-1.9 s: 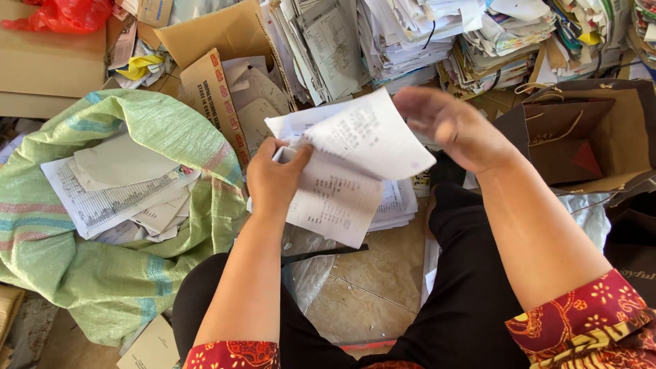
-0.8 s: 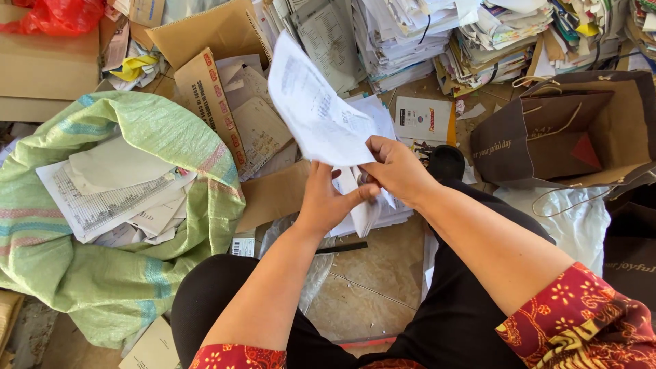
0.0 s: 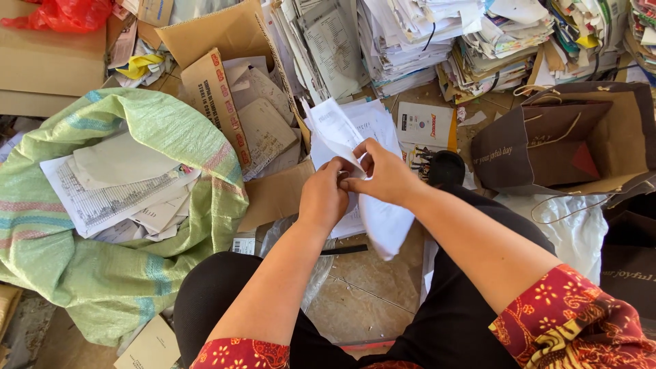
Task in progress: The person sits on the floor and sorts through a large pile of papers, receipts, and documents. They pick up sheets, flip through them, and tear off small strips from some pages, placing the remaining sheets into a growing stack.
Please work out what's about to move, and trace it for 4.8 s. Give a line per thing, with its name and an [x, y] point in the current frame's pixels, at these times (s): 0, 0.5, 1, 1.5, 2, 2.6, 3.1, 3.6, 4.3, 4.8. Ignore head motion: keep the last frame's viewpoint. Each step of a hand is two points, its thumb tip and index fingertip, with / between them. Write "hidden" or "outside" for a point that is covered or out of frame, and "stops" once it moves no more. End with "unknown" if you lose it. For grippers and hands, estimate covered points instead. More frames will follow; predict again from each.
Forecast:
bundle of lined notebook pages: [364, 174] [351, 170] [358, 187] [356, 186] [352, 182] [354, 176] [353, 171] [321, 188] [339, 158] [345, 162]
left hand: [341, 182]/[349, 172] [338, 180]/[345, 174] [345, 195]/[349, 189] [345, 191]/[351, 187] [343, 189]/[350, 178] [340, 203]/[348, 199] [330, 180]/[329, 178] [328, 178]/[326, 180] [341, 171]/[335, 181] [345, 178]/[339, 176]
right hand: [344, 187]/[358, 160] [357, 187]/[355, 172] [357, 190]/[359, 180] [361, 181]/[353, 177] [356, 187]/[360, 173] [353, 179]/[352, 169] [422, 88]/[414, 83] [398, 224]/[356, 148] [353, 159]/[354, 143] [345, 161]/[357, 139]

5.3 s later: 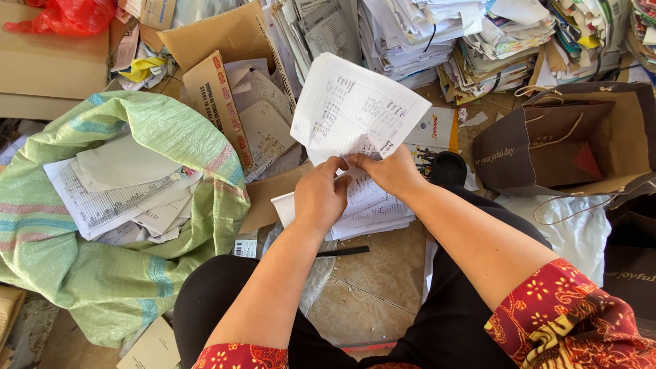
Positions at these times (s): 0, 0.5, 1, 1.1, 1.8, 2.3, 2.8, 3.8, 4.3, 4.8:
bundle of lined notebook pages: [346, 169] [347, 176] [339, 207] [338, 208] [326, 249] [321, 246] [329, 245] [250, 213] [262, 207] [297, 216]
creased handwritten notebook sheet: hidden hidden [361, 143] [363, 139] [373, 125] [380, 140] [368, 152] [364, 181] [362, 169] [364, 177]
left hand: [347, 181]/[344, 172] [344, 184]/[340, 173] [344, 190]/[339, 157] [343, 189]/[339, 157] [348, 193]/[353, 157] [350, 187]/[321, 163] [328, 179]/[317, 203] [183, 162]/[199, 174] [201, 153]/[220, 174] [264, 174]/[267, 183]
right hand: [349, 160]/[360, 140] [333, 175]/[362, 132] [332, 176]/[361, 137] [332, 176]/[360, 137] [339, 157]/[366, 121] [415, 146]/[413, 119] [396, 138]/[399, 132] [395, 168]/[396, 163] [335, 199]/[340, 170] [334, 155]/[319, 171]

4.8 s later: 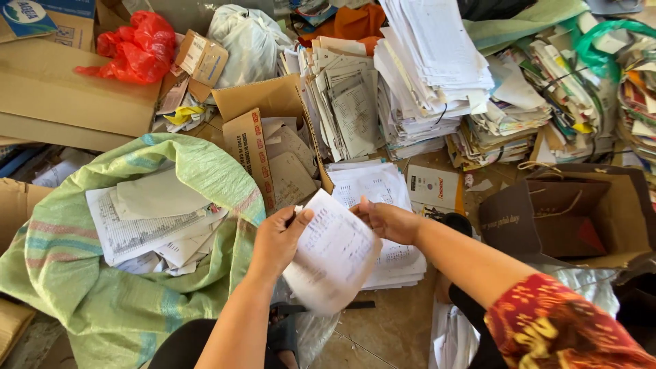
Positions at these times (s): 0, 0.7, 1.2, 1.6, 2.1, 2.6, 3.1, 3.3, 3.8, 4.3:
bundle of lined notebook pages: [330, 251] [371, 238] [355, 237] [354, 242] [356, 233] [352, 231] [354, 231] [362, 221] [362, 225] [360, 227]
left hand: [309, 211]/[309, 219] [378, 252]/[334, 215] [352, 255]/[337, 231] [371, 245]/[368, 248] [361, 238]/[362, 239] [359, 235]/[361, 235] [362, 236]/[362, 237] [364, 238]/[363, 238] stops
right hand: [366, 202]/[351, 215] [404, 254]/[408, 234] [396, 245]/[387, 220] [360, 293]/[366, 231] [369, 260]/[374, 217] [364, 261]/[369, 216] [371, 247]/[370, 217] [395, 226]/[386, 213] [382, 233]/[378, 223] [373, 243]/[376, 228]

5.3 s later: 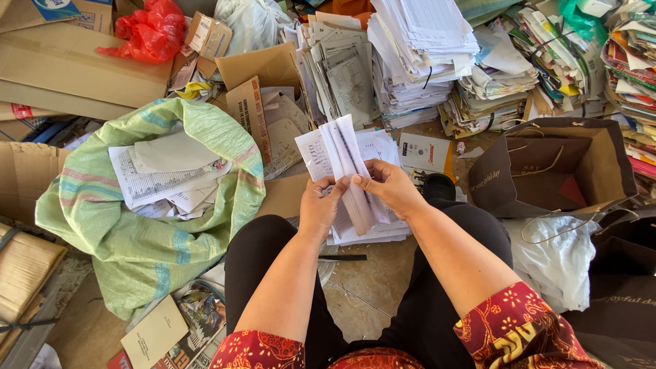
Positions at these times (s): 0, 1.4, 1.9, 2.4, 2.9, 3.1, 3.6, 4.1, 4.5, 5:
bundle of lined notebook pages: [341, 172] [354, 195] [403, 240] [367, 212] [370, 209] [349, 201] [351, 219] [353, 234] [354, 244] [345, 257]
left hand: [347, 183]/[345, 184] [294, 178]/[298, 177] [366, 203]/[341, 164] [370, 202]/[351, 190] [361, 208]/[360, 204] [342, 215]/[346, 208] [355, 220]/[349, 217] [355, 226]/[356, 220] [352, 229]/[358, 220] [349, 230]/[358, 224]
right hand: [354, 179]/[356, 170] [391, 180]/[384, 175] [372, 188]/[370, 190] [371, 188]/[364, 189] [361, 190]/[362, 185] [353, 199]/[354, 191] [367, 214]/[357, 209] [367, 221]/[362, 217] [363, 225]/[365, 217] [389, 195]/[396, 187]

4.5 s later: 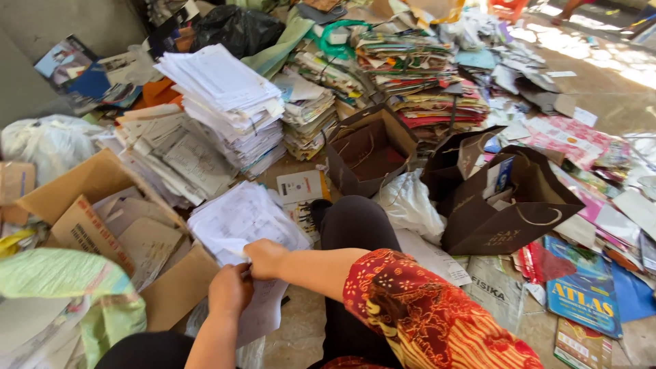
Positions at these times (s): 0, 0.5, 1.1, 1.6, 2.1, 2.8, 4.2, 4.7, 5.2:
bundle of lined notebook pages: [254, 292] [245, 309] [236, 287] [226, 271] [227, 274] [252, 296] [270, 324] [232, 262] [200, 288]
handwritten notebook double sheet: hidden [255, 237] [211, 248] [202, 242] [197, 256] [219, 256] [262, 233] [234, 228] [183, 228]
left hand: [246, 279]/[249, 268] [237, 283]/[244, 273] [205, 283]/[200, 279] [236, 320]/[230, 310] [247, 284]/[239, 282] [261, 280]/[256, 284] [280, 295]/[278, 295] [217, 262]/[224, 269] [174, 256]/[192, 256]
right hand: [253, 270]/[252, 262] [258, 232]/[263, 223] [252, 242]/[249, 226] [247, 245]/[255, 239] [238, 271]/[246, 263] [258, 267]/[268, 256] [289, 217]/[286, 207] [245, 213]/[242, 211] [202, 271]/[199, 265]

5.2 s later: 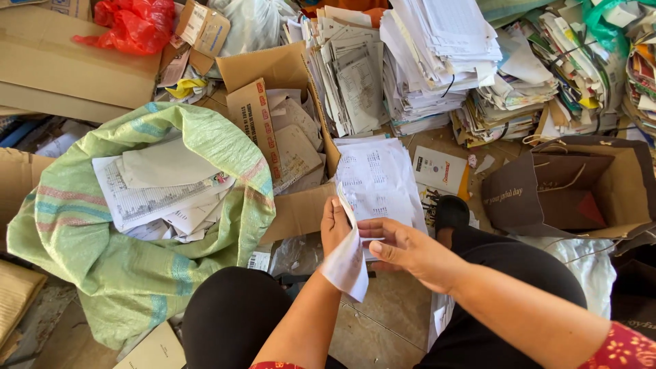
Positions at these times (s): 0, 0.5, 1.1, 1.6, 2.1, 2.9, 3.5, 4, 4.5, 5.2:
bundle of lined notebook pages: [346, 246] [346, 241] [347, 253] [344, 253] [344, 253] [350, 251] [385, 255] [394, 249] [386, 242] [381, 259]
left hand: [336, 201]/[352, 211] [326, 205]/[340, 214] [327, 212]/[338, 219] [328, 213]/[340, 216] [326, 212]/[339, 216] [330, 208]/[342, 211] [355, 208]/[369, 219] [398, 234]/[377, 208] [370, 245]/[372, 217] [354, 230]/[360, 221]
right hand: [371, 243]/[359, 226] [344, 287]/[347, 227] [337, 281]/[350, 222] [334, 287]/[351, 219] [336, 283]/[350, 221] [360, 260]/[359, 214] [391, 220]/[380, 205] [391, 216]/[388, 219] [386, 222]/[385, 224] [379, 231]/[375, 228]

